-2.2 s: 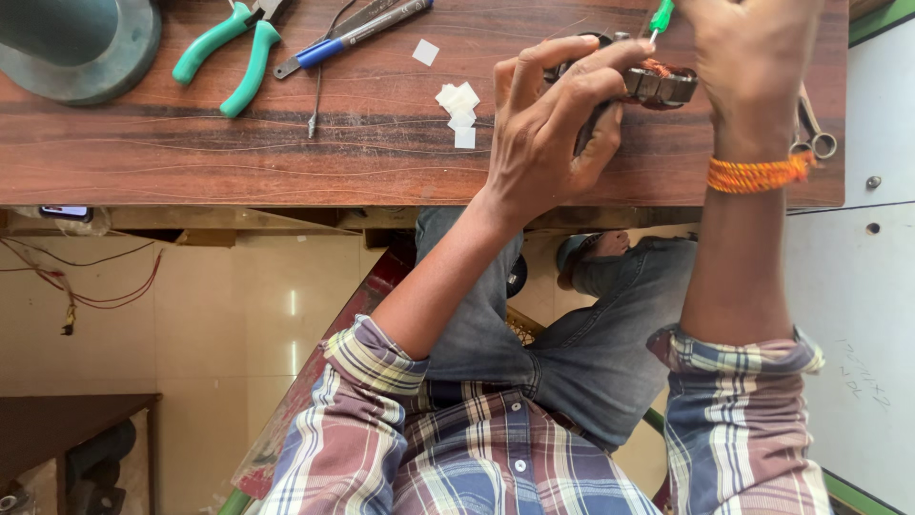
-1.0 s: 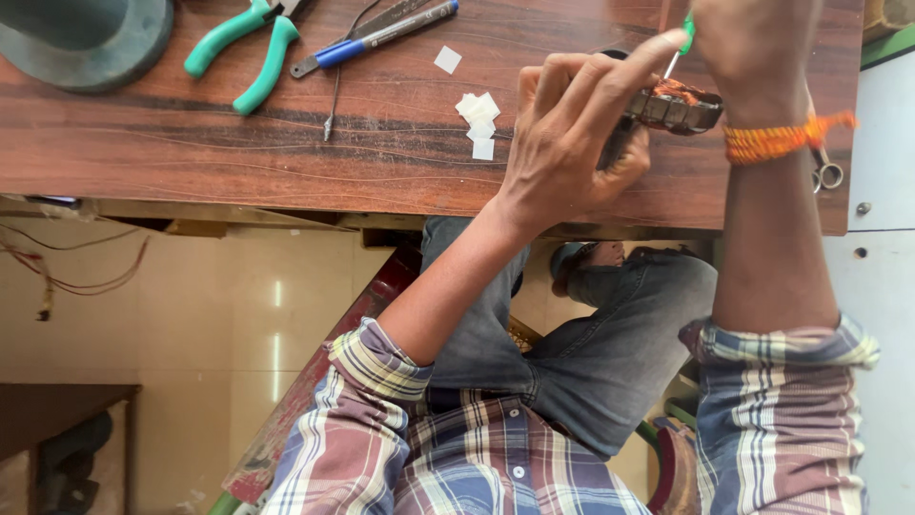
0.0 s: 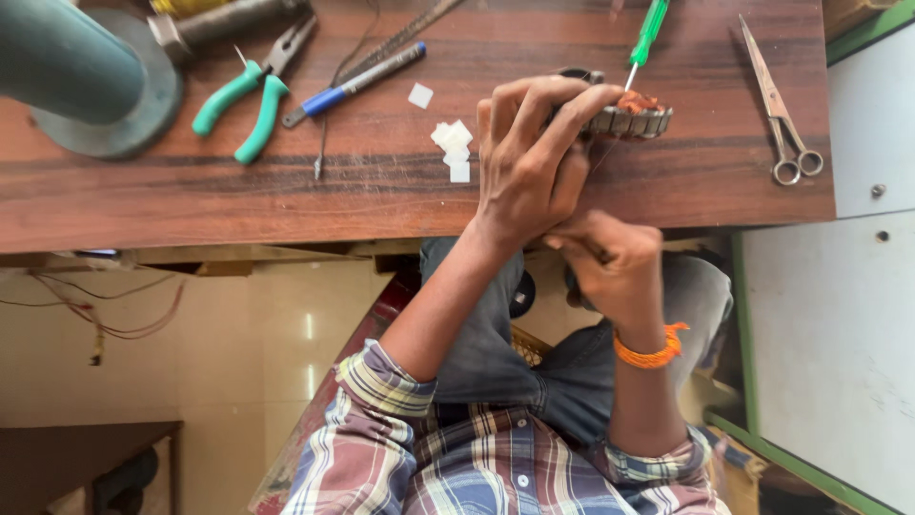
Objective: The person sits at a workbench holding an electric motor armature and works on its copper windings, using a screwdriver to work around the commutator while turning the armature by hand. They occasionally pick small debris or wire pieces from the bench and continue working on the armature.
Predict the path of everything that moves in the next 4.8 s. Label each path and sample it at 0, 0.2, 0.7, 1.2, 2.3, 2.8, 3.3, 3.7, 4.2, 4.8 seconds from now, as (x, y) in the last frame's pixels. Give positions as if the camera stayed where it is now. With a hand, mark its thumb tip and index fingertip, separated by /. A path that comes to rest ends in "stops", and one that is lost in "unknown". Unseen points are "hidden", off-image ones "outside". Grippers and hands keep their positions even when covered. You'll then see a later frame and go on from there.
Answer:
motor armature with copper windings: (606, 114) (598, 115) (576, 125) (583, 118) (603, 111) stops
left hand: (573, 143)/(607, 87) (553, 146)/(600, 88) (533, 156)/(564, 110) (543, 150)/(574, 104) (586, 146)/(613, 102) (613, 165)/(611, 156) (602, 132)/(590, 131) (618, 141)/(609, 101) (617, 135)/(619, 83) (632, 162)/(638, 145)
right hand: (563, 239)/(562, 236) (543, 245)/(541, 241) (503, 269)/(507, 260) (518, 260)/(518, 254) (583, 173)/(603, 153) (652, 195)/(645, 204) (619, 62)/(642, 57) (630, 43)/(634, 33) (661, 128)/(677, 123) (643, 177)/(651, 171)

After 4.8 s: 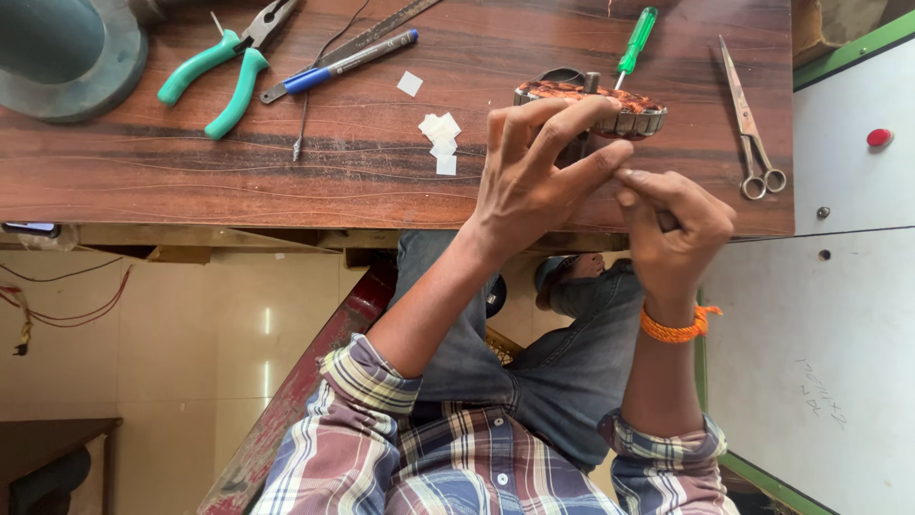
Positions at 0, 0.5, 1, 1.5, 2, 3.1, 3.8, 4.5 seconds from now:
left hand: (615, 168)/(623, 151) (592, 140)/(575, 147) (617, 144)/(632, 94) (608, 145)/(635, 114) (607, 150)/(606, 147) (590, 149)/(587, 118) (604, 147)/(610, 101) (584, 154)/(601, 111)
right hand: (623, 183)/(631, 178) (639, 99)/(649, 99) (652, 84)/(668, 87) (624, 145)/(636, 156) (625, 174)/(632, 175) (669, 86)/(667, 92) (652, 170)/(659, 176) (546, 218)/(551, 214)

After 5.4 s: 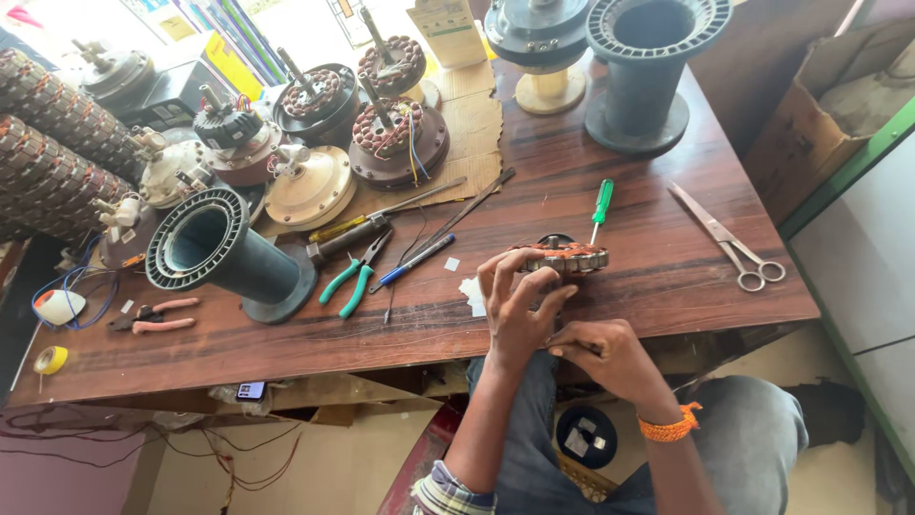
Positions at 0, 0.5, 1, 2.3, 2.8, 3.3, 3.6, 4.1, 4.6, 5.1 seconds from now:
left hand: (570, 287)/(552, 277) (560, 282)/(549, 276) (548, 276)/(549, 274) (551, 284)/(547, 289) (573, 294)/(569, 292) (583, 305)/(581, 292) (582, 299)/(579, 293) (580, 299)/(575, 300) (569, 286)/(558, 294) (570, 283)/(560, 282)
right hand: (558, 350)/(556, 344) (553, 361)/(550, 352) (549, 355)/(547, 346) (560, 334)/(564, 334) (588, 321)/(588, 318) (579, 327)/(600, 310) (593, 329)/(601, 314) (588, 345)/(609, 301) (600, 362)/(597, 347) (608, 260)/(611, 259)

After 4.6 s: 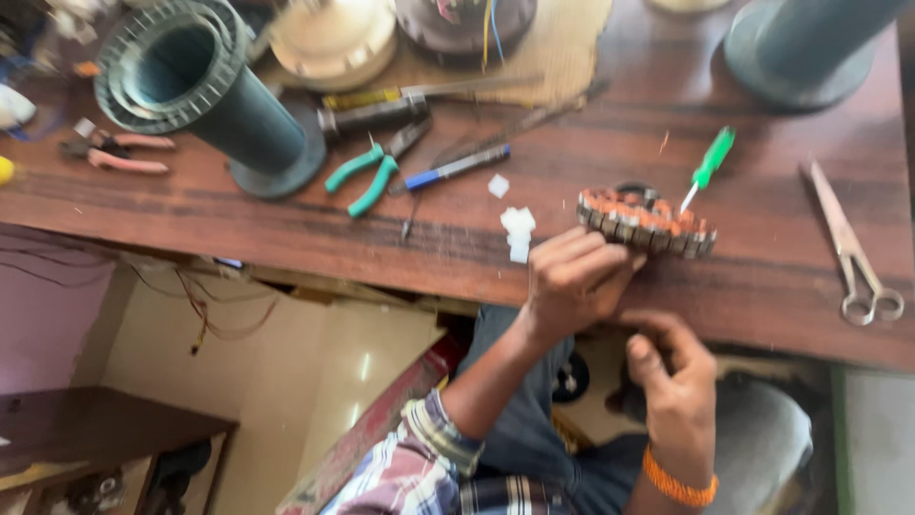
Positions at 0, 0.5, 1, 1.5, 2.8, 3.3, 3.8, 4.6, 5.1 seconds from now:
left hand: (636, 255)/(622, 261) (639, 251)/(628, 247) (644, 249)/(632, 247) (643, 250)/(631, 251) (670, 270)/(681, 249) (642, 245)/(625, 249) (648, 244)/(629, 246) (682, 260)/(681, 214) (681, 258)/(678, 212)
right hand: (632, 340)/(631, 321) (711, 244)/(714, 243) (692, 171)/(701, 171) (703, 161)/(718, 168) (675, 286)/(675, 276) (689, 255)/(700, 251) (684, 181)/(680, 179) (735, 271)/(746, 267) (687, 286)/(690, 283)

